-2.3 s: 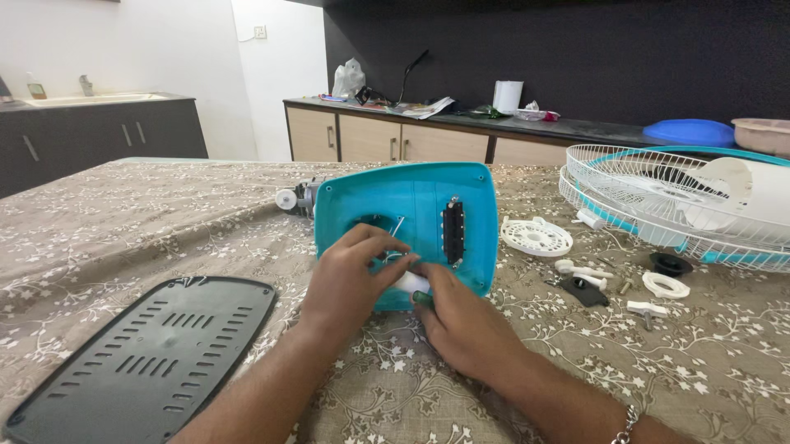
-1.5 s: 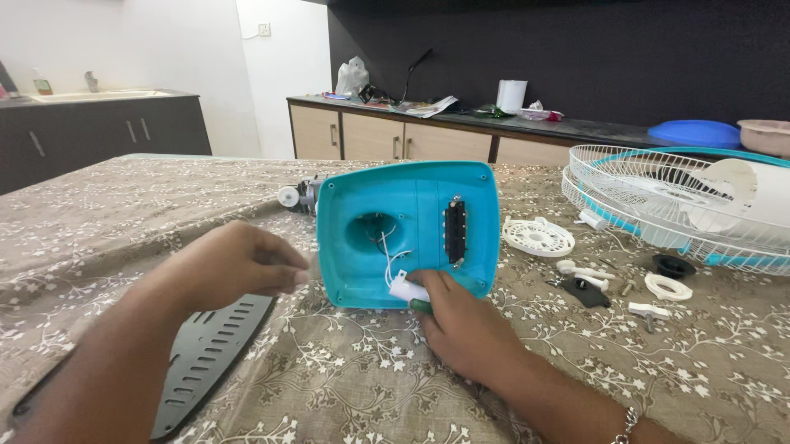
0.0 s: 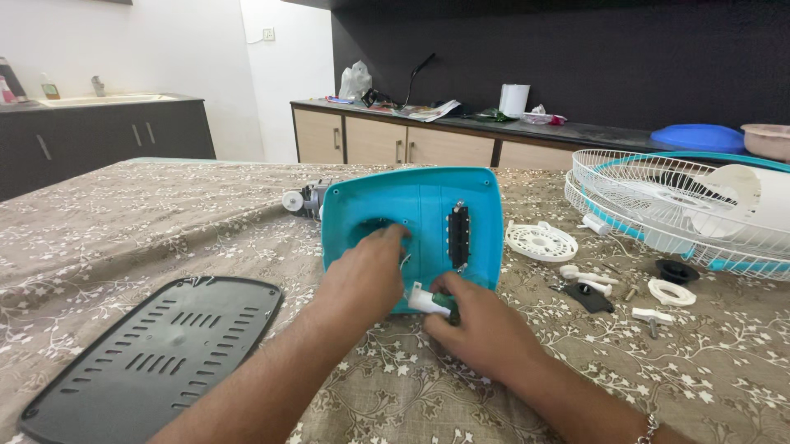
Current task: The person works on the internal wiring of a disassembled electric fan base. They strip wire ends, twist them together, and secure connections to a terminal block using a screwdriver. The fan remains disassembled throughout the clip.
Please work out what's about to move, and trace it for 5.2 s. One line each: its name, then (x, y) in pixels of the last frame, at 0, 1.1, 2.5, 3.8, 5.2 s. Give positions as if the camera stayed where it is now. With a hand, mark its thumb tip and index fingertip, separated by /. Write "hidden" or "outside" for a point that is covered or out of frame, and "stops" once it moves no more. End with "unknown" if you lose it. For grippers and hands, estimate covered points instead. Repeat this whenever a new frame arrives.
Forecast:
turquoise fan base: (412, 238) (412, 236) (391, 235) (387, 235) (415, 232)
white cylindrical capacitor with leads: (427, 302) (420, 315) (459, 324) (431, 325) (484, 321)
green-handled screwdriver: (444, 305) (424, 271) (462, 265) (555, 307) (555, 307)
left hand: (388, 265)/(401, 240) (396, 270)/(395, 265) (397, 248)/(381, 229) (407, 268)/(412, 260) (426, 259)/(431, 256)
right hand: (431, 321)/(436, 291) (403, 270)/(407, 280) (445, 261)/(433, 274) (458, 278)/(461, 264) (438, 264)/(428, 272)

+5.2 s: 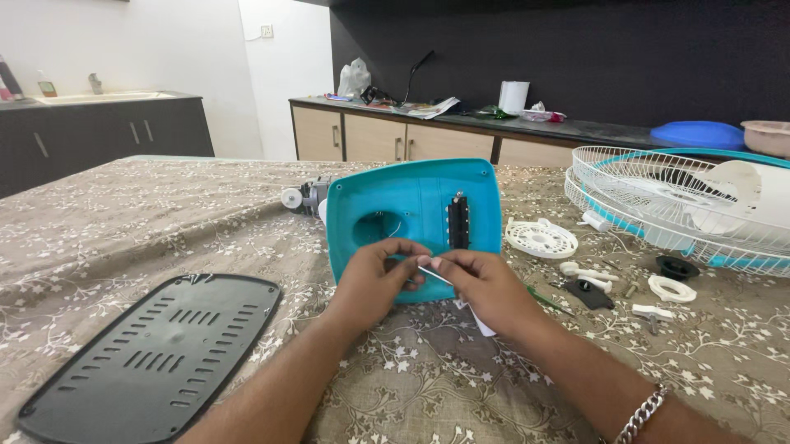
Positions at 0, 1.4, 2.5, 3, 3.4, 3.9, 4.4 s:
white cylindrical capacitor with leads: (483, 321) hidden (440, 327) (416, 323) (393, 331) hidden hidden
green-handled screwdriver: (546, 300) (546, 300) (546, 300) (546, 300) (546, 300) (540, 252) (506, 251)
left hand: (423, 259)/(428, 256) (419, 270)/(416, 253) (436, 276)/(409, 243) (443, 291)/(433, 277) (431, 276)/(428, 276) (437, 325)/(438, 312) (448, 342)/(456, 333)
right hand: (436, 264)/(426, 272) (456, 270)/(458, 264) (453, 258)/(452, 265) (447, 266)/(447, 275) (513, 249)/(527, 253) (538, 231)/(540, 232) (512, 218)/(506, 227)

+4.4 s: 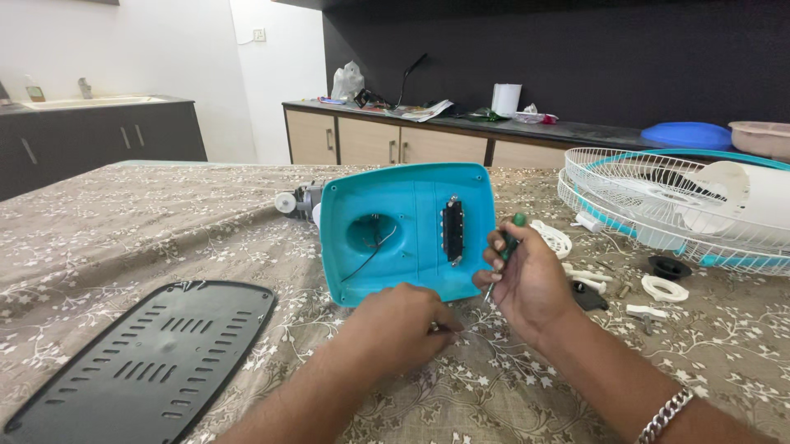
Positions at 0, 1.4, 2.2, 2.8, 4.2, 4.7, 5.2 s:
white cylindrical capacitor with leads: hidden hidden hidden hidden (422, 338) (427, 338) (489, 332)
green-handled screwdriver: (505, 253) hidden hidden hidden (529, 307) hidden hidden
left hand: (445, 344)/(453, 334) (434, 332)/(443, 328) (437, 333)/(441, 327) (436, 333)/(442, 328) (418, 260)/(425, 259) (421, 264)/(426, 265) (403, 252)/(400, 253)
right hand: (509, 220)/(504, 229) (480, 229)/(468, 267) (478, 229)/(472, 267) (475, 231)/(469, 266) (418, 277)/(418, 262) (442, 268)/(438, 278) (443, 271)/(443, 280)

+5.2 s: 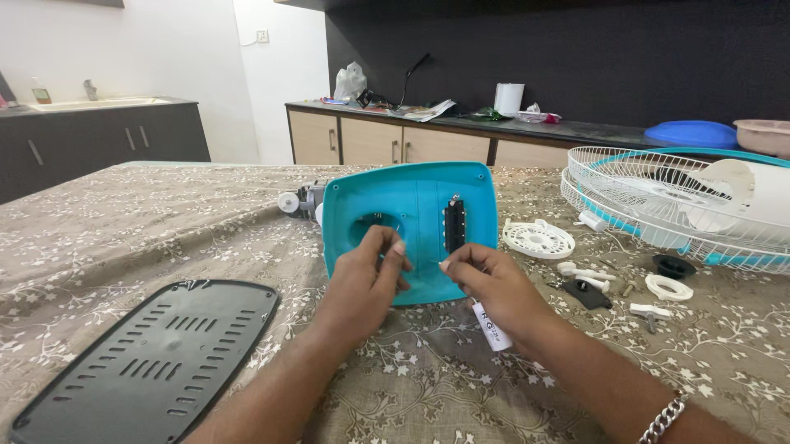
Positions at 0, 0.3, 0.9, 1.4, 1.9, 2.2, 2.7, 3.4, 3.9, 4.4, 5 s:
white cylindrical capacitor with leads: (491, 326) (495, 330) (501, 338) (502, 327) (497, 332) (499, 333) (502, 335) stops
left hand: (404, 247)/(402, 248) (432, 284)/(433, 262) (424, 287)/(420, 275) (408, 271)/(403, 256) (425, 280)/(426, 272) (428, 289)/(432, 297) (427, 300)/(437, 277) (413, 284)/(422, 279) (427, 288)/(432, 280) (422, 297)/(428, 269) (429, 279)/(430, 290)
right hand: (445, 266)/(446, 275) (442, 281)/(439, 284) (441, 283)/(440, 285) (453, 274)/(448, 273) (443, 284)/(438, 286) (442, 304)/(436, 287) (448, 285)/(454, 296) (447, 286)/(439, 294) (447, 283)/(441, 296) (451, 281)/(443, 287) (444, 292)/(440, 280)

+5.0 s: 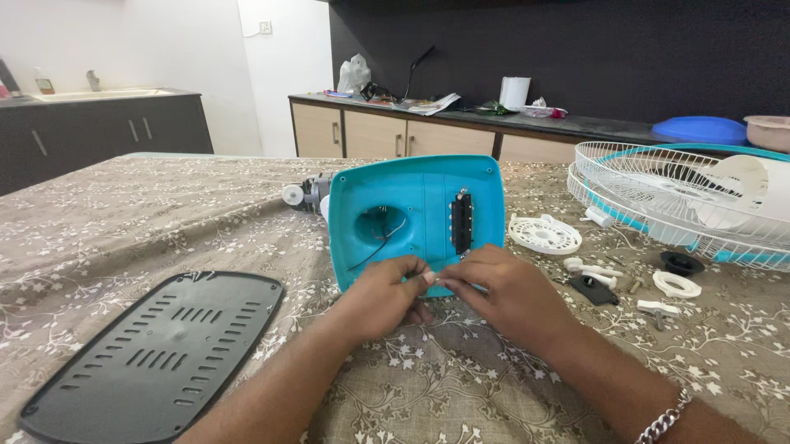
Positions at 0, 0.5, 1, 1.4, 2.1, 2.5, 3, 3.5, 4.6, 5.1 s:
left hand: (434, 275)/(434, 286) (431, 278)/(437, 262) (426, 282)/(425, 272) (425, 277)/(424, 290) (426, 290)/(430, 274) (425, 281)/(425, 279) (426, 288)/(430, 261) (424, 282)/(422, 283) (428, 281)/(434, 274) (432, 283)/(433, 263)
right hand: (448, 288)/(444, 276) (449, 282)/(444, 292) (450, 283)/(443, 290) (441, 293)/(438, 279) (448, 281)/(439, 293) (445, 284)/(442, 288) (451, 275)/(453, 289) (449, 286)/(444, 288) (445, 278)/(438, 295) (448, 278)/(436, 287)

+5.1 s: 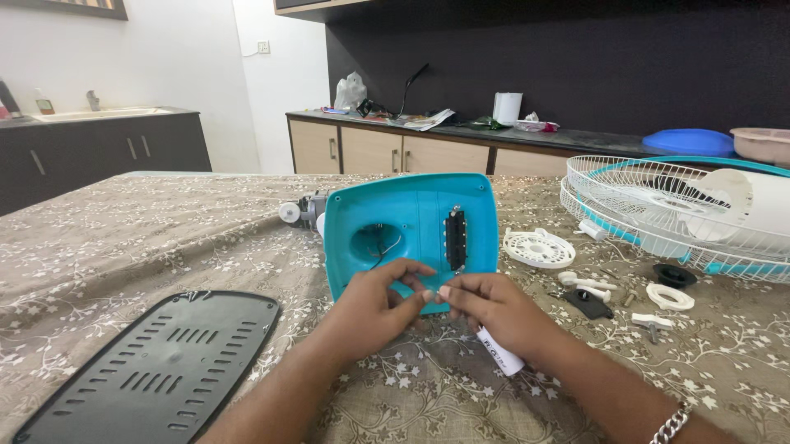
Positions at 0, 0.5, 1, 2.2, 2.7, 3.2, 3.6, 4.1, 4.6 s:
left hand: (428, 299)/(428, 278) (427, 298)/(430, 292) (422, 287)/(422, 283) (423, 293)/(426, 283) (420, 290)/(420, 289) (422, 293)/(426, 285) (419, 287)/(417, 300) (422, 293)/(423, 287) (417, 299)/(415, 279)

